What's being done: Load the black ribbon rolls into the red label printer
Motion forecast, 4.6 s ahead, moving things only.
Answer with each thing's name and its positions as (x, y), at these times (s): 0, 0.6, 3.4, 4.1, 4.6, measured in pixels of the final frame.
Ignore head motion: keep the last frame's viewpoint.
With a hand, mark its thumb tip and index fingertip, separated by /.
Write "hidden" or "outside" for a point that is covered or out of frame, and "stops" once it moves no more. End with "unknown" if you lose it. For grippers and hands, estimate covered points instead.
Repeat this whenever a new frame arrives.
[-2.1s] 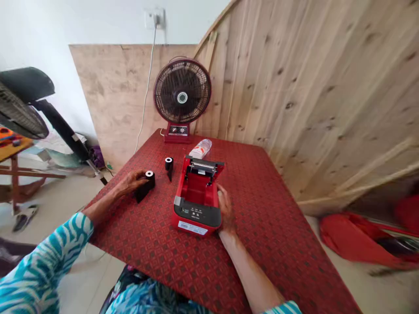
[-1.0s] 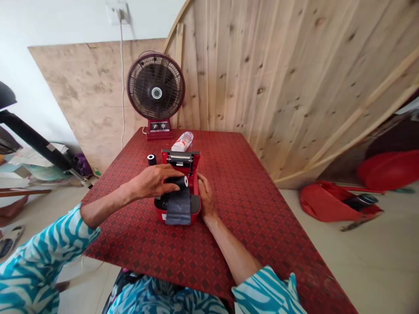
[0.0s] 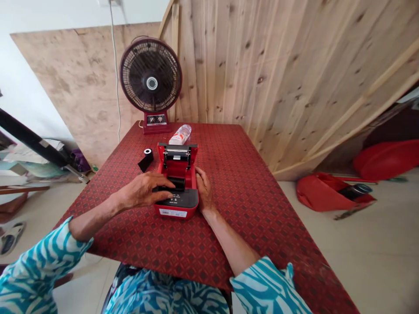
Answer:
left hand: (170, 195)/(175, 189) (170, 208)/(177, 207) (156, 192)/(161, 167) (166, 172)/(172, 172) (175, 179)/(181, 179)

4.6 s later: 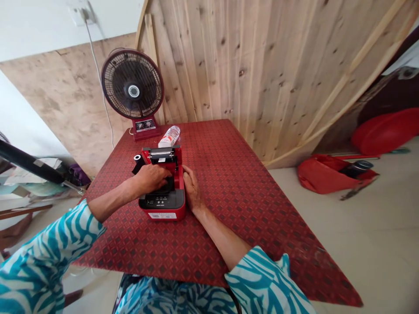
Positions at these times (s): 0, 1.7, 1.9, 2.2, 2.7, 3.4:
red and black label printer: (164, 188) (173, 189) (173, 190) (172, 189) (170, 189) (165, 188)
black ribbon roll with white core: (166, 183) (119, 172) stops
black ribbon roll with white core: (139, 161) (139, 161) (139, 161) (138, 165) (125, 159) (167, 183)
left hand: (165, 182)/(171, 181) (129, 172)/(129, 167) (129, 169)/(131, 164) (136, 165)/(139, 160) (129, 161)/(130, 157) (167, 185)/(171, 179)

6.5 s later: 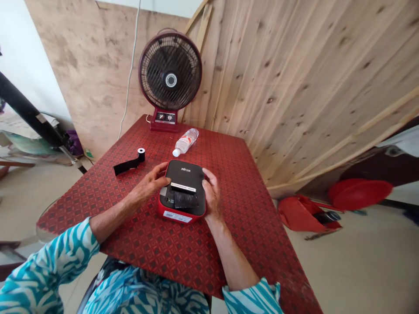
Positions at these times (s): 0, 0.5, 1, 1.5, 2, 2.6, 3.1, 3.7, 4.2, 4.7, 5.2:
black ribbon roll with white core: (141, 155) (141, 155) (141, 155) (141, 155) (141, 155) (141, 155) (141, 155) (141, 155) (142, 156) (154, 174) (171, 180)
black ribbon roll with white core: hidden hidden (182, 186) (186, 187) (185, 184) (155, 139) (159, 152) stops
left hand: (172, 180)/(173, 163) (163, 191)/(170, 167) (163, 191)/(171, 167) (181, 183)/(190, 183) (183, 189)/(188, 189) (154, 142)/(157, 134) (159, 152)/(160, 146) (141, 159)/(145, 153) (143, 158)/(144, 157) (152, 180)/(155, 174) (165, 181)/(175, 172)

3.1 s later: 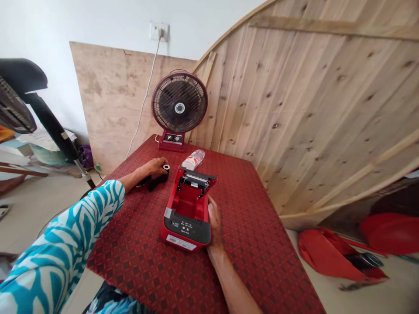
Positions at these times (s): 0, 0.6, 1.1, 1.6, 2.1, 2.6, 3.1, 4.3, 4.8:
black ribbon roll with white core: (147, 180) (147, 180) (149, 174) (160, 194) (174, 202) (172, 211) (195, 207) (192, 211) (189, 211)
left hand: (165, 171)/(167, 164) (147, 177)/(151, 171) (149, 176)/(150, 174) (157, 199)/(160, 193) (170, 202)/(180, 193) (172, 212)/(178, 201) (189, 209)/(203, 203) (186, 219)/(188, 220) (180, 236)/(188, 237)

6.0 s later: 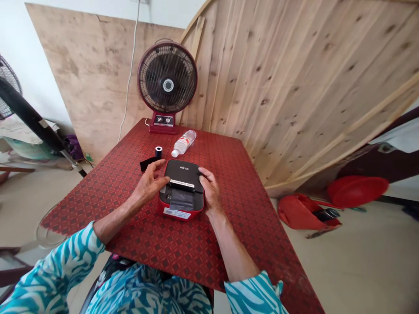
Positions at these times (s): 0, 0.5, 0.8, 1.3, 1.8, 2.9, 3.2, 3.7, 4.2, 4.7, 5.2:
black ribbon roll with white core: hidden hidden hidden (183, 179) (183, 179) (178, 178) (178, 179) (179, 179) (137, 144) (139, 146) (143, 151)
left hand: (169, 177)/(166, 162) (165, 178)/(169, 167) (163, 190)/(169, 168) (162, 189)/(169, 168) (165, 181)/(167, 165) (179, 178)/(182, 179) (185, 180)/(183, 180) (182, 182)/(186, 180) (144, 151)/(140, 137) (145, 146)/(142, 143) (145, 150)/(145, 145)

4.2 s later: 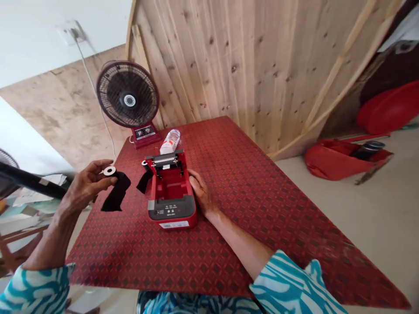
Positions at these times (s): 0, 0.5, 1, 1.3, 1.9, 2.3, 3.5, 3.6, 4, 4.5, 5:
black ribbon roll with white core: (112, 175) (125, 171) (132, 173) hidden hidden hidden (131, 174) stops
black ribbon roll with white core: (146, 167) (146, 167) (146, 167) (146, 167) (143, 162) (129, 176) (134, 201) stops
left hand: (118, 180)/(113, 167) (130, 169)/(129, 167) (134, 172)/(133, 167) (140, 166)/(140, 160) (146, 161)/(145, 157) (117, 177)/(126, 170) (138, 197)/(139, 191) unknown

